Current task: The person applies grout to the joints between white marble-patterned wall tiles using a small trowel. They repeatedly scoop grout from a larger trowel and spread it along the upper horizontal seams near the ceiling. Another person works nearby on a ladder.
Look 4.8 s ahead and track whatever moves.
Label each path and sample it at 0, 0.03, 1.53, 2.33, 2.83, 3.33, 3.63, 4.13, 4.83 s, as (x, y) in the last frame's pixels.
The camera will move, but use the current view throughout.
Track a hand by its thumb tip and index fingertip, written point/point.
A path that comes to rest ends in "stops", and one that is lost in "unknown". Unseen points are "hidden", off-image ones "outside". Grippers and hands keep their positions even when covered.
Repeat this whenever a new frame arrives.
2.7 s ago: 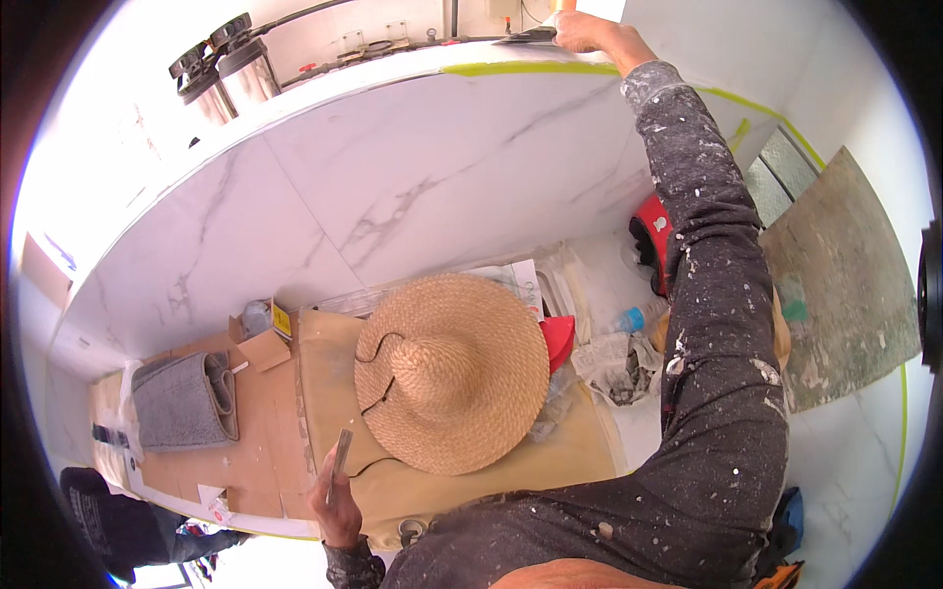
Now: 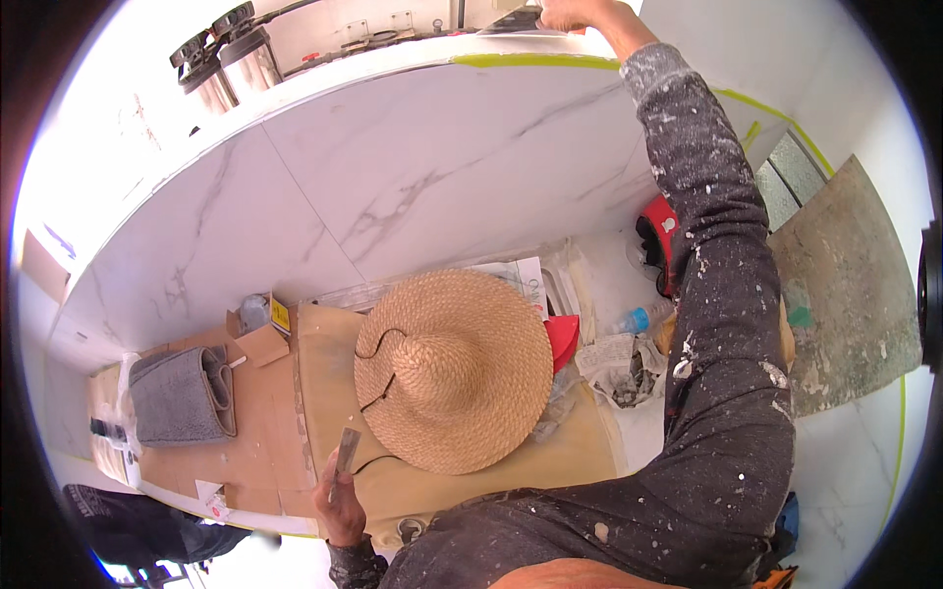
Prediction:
wide metal putty scraper: (345, 454) (345, 454) (351, 441) (327, 438) (320, 452) (327, 459) (362, 456) (368, 498) (376, 499)
grout-smeared metal putty scraper: (516, 22) (519, 24) (565, 43) (599, 26) outside outside (445, 314) (494, 464) (579, 507)
left hand: (344, 475)/(336, 454) (344, 475)/(336, 454) (339, 457)/(335, 436) (296, 438)/(300, 411) (292, 456)/(300, 429) (301, 471)/(307, 443) (354, 467)/(349, 442) (352, 500)/(351, 472) (350, 505)/(340, 469)
right hand: (553, 24)/(547, 24) (554, 28)/(544, 27) (586, 61)/(571, 44) (586, 20)/(585, 19) outside outside (463, 325)/(433, 316) (511, 478)/(472, 462) (589, 535)/(588, 513)

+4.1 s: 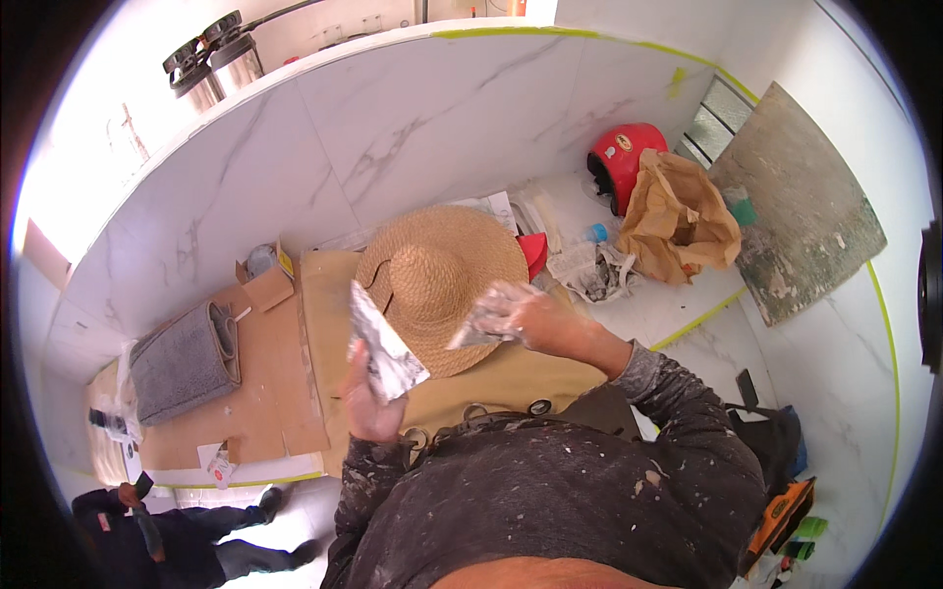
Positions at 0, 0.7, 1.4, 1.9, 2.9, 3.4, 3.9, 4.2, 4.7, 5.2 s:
wide metal putty scraper: (383, 350) (395, 321) (548, 212) (469, 232) (422, 264) (416, 281) (407, 280) (407, 281) (408, 283) (393, 305)
grout-smeared metal putty scraper: (492, 315) (567, 299) (605, 195) outside (570, 2) (555, 9) outside (556, 5) (556, 5) outside
left hand: (369, 349)/(368, 328) (372, 324)/(364, 295) (542, 228)/(527, 210) (460, 234)/(460, 235) (409, 269)/(406, 264) (400, 285)/(396, 285) (393, 286)/(389, 279) (390, 285)/(387, 280) (391, 289)/(389, 283) (378, 313)/(377, 307)
right hand: (509, 328)/(473, 316) (584, 328)/(578, 313) (622, 210)/(620, 203) outside outside outside outside outside outside outside

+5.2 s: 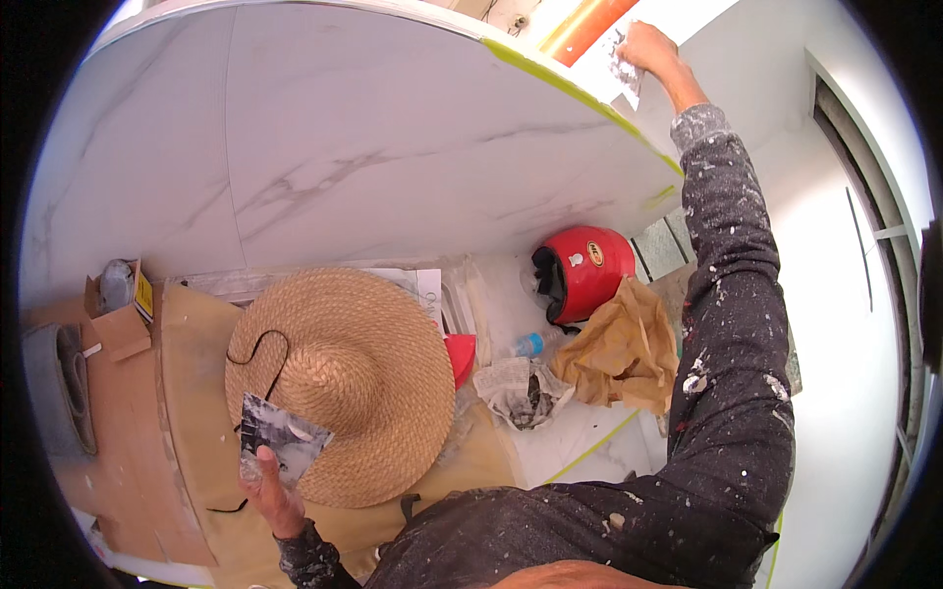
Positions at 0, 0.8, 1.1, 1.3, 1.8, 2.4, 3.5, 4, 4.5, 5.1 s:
wide metal putty scraper: (280, 439) (288, 433) (284, 437) (283, 443) (312, 453) (530, 488) (414, 426) (345, 403) (332, 408) (324, 408)
grout-smeared metal putty scraper: (626, 68) (620, 89) (639, 70) (618, 79) (631, 82) (564, 449) (700, 127) (605, 73) (615, 67) (601, 69)
left hand: (262, 453)/(256, 434) (274, 445)/(268, 428) (266, 452)/(259, 432) (259, 455)/(255, 437) (285, 466)/(281, 434) (518, 496)/(521, 443) (406, 450)/(393, 415) (328, 414)/(332, 400) (313, 422)/(310, 402) (306, 421)/(299, 405)
right hand: (624, 49)/(630, 42) (620, 59)/(621, 53) (643, 48)/(644, 43) (613, 61)/(616, 52) (638, 59)/(640, 53) (586, 434)/(556, 404) (718, 120)/(729, 102) (613, 59)/(607, 48) (612, 54)/(611, 38) (601, 53)/(600, 44)

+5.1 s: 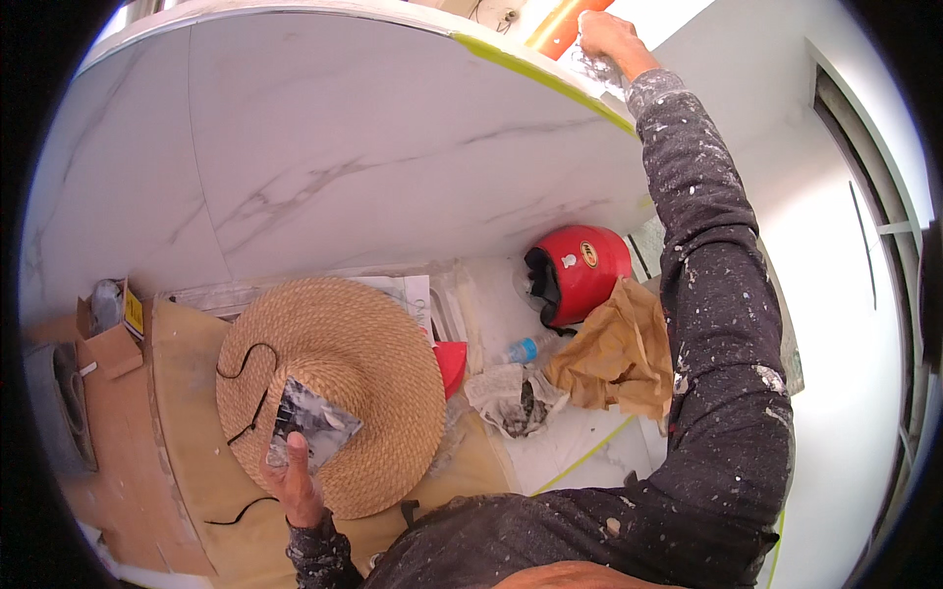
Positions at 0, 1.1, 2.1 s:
wide metal putty scraper: (311, 424) (288, 441) (293, 443)
grout-smeared metal putty scraper: (592, 62) (617, 42) (632, 80)
left hand: (293, 438)/(287, 420) (269, 456)/(267, 430) (271, 455)/(268, 433)
right hand: (592, 45)/(590, 36) (615, 23)/(621, 16) (629, 57)/(637, 47)

